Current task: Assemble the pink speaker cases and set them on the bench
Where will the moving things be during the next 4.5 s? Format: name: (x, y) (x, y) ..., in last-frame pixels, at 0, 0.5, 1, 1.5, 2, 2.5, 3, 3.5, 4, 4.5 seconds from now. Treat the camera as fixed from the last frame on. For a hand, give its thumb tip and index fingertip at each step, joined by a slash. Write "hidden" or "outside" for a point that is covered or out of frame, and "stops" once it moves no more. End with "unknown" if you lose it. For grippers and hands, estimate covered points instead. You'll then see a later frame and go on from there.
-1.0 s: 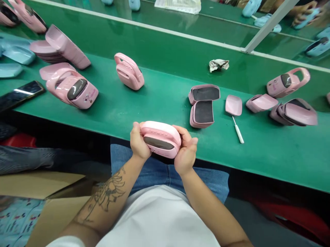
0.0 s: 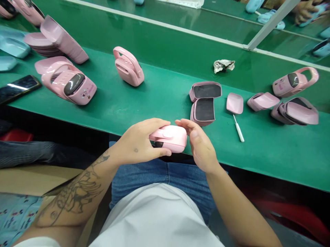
pink speaker with handle: (169, 139) (171, 141) (167, 137) (171, 140) (176, 133) (186, 141) (188, 140) (190, 138) (195, 133) (200, 120)
left hand: (172, 153)/(171, 126) (173, 158)/(179, 134) (176, 154)/(180, 132) (174, 160)/(178, 130) (177, 153)/(181, 124) (177, 155)/(177, 129) (178, 156)/(181, 128) (180, 155)/(181, 122) (192, 158)/(180, 115) (210, 138)/(198, 99)
right hand: (193, 131)/(181, 122) (171, 154)/(169, 128) (168, 150)/(163, 127) (171, 156)/(171, 125) (180, 142)/(175, 121) (188, 157)/(197, 130) (185, 156)/(196, 130) (192, 149)/(197, 133) (211, 138)/(194, 124) (221, 124)/(193, 115)

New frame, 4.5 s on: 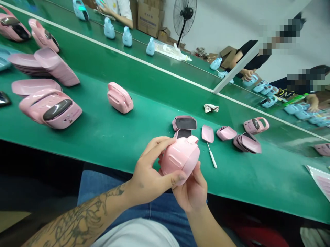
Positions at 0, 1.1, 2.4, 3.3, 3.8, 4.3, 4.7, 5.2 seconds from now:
pink speaker with handle: (180, 158) (214, 113) stops
pink speaker with handle: (120, 98) (120, 98) (120, 98) (152, 159) (139, 164) (147, 167) (144, 176) (148, 179)
pink speaker cover with black lining: (186, 123) (186, 121) (175, 122) (190, 144) (167, 159) (164, 167) (156, 181) (159, 184)
left hand: (187, 174)/(178, 141) (175, 128)/(178, 123) (127, 114)/(96, 91) (152, 177)/(137, 137) (140, 176)/(137, 143) (149, 184)/(145, 148) (153, 183)/(149, 155) (158, 181)/(149, 155)
right hand: (197, 158)/(176, 146) (199, 107)/(200, 111) (195, 117)/(173, 113) (210, 147)/(187, 131) (170, 171)/(168, 144) (154, 195)/(161, 149) (140, 208)/(159, 166) (145, 207)/(167, 165)

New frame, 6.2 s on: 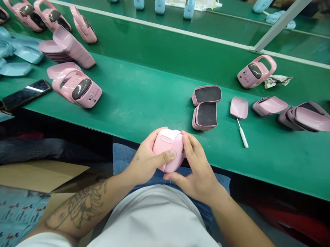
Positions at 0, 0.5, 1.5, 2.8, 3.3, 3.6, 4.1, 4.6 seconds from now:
pink speaker with handle: (167, 149) (168, 151) (168, 146) (174, 145) (176, 148) (182, 152) stops
pink speaker cover with black lining: (176, 154) (177, 154) (177, 151) (166, 157) (165, 160) (167, 163) (172, 168) (170, 156)
left hand: (177, 151)/(169, 130) (185, 157)/(169, 133) (183, 144)/(175, 132) (176, 156)/(166, 130) (175, 159)/(169, 129) (178, 163)/(174, 130) (177, 164)/(176, 132) (176, 161)/(182, 137)
right hand: (164, 175)/(185, 134) (165, 176)/(184, 137) (163, 170)/(179, 127) (170, 161)/(202, 129) (191, 155)/(199, 129) (210, 151)/(197, 143) (201, 155)/(201, 142) (181, 163)/(190, 147)

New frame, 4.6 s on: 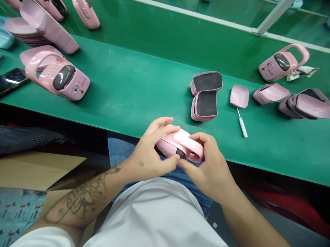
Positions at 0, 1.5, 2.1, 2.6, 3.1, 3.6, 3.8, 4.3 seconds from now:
pink speaker with handle: (179, 145) (184, 144) (191, 146) (183, 139) (180, 139) (173, 134) stops
pink speaker cover with black lining: (167, 149) (173, 150) (182, 154) (175, 147) (173, 148) (166, 143) stops
left hand: (174, 154)/(179, 129) (183, 162)/(187, 128) unknown
right hand: (179, 156)/(189, 139) (183, 159)/(198, 154) (182, 156)/(202, 155) (168, 148)/(185, 148) (170, 146)/(189, 150) (173, 142)/(187, 142) (170, 145)/(187, 142) (166, 142)/(184, 143)

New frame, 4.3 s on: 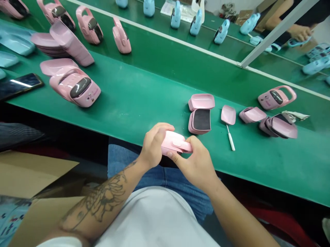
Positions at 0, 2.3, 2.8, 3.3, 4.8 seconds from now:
pink speaker with handle: (175, 144) (171, 127) (170, 134) (170, 135) (177, 146)
pink speaker cover with black lining: (169, 152) hidden (165, 141) (165, 142) (171, 154)
black mesh sheet: hidden (294, 163) (206, 101) (207, 101) (202, 101)
left hand: (164, 125)/(174, 131) (275, 133)/(272, 137) (202, 92)/(196, 89) (197, 96)/(198, 95) (174, 161)/(175, 131)
right hand: (169, 150)/(184, 152) (172, 129)/(180, 131) (165, 134)/(179, 130) (162, 138)/(178, 133) (177, 153)/(191, 148)

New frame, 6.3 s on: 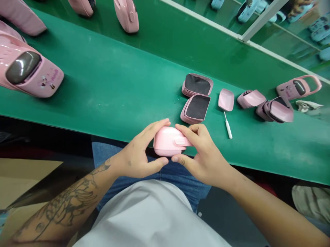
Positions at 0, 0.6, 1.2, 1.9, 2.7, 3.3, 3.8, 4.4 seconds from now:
pink speaker with handle: (170, 141) (169, 140) (155, 134) (158, 142) (158, 141) (158, 138) (159, 138) (160, 135)
pink speaker cover with black lining: (167, 152) (164, 149) (151, 148) (163, 153) (164, 151) (164, 148) (163, 149) (165, 146)
left hand: (168, 159)/(171, 121) (175, 159)/(169, 122) (139, 137)/(137, 115) (161, 161)/(160, 124) (164, 157)/(165, 127) (160, 158)/(161, 125) (164, 151)/(164, 125) (164, 150)/(173, 124)
right hand: (171, 156)/(174, 127) (172, 149)/(174, 125) (159, 154)/(170, 121) (159, 155)/(158, 123) (160, 155)/(156, 123) (159, 156)/(162, 119) (163, 152)/(159, 122) (157, 149)/(149, 124)

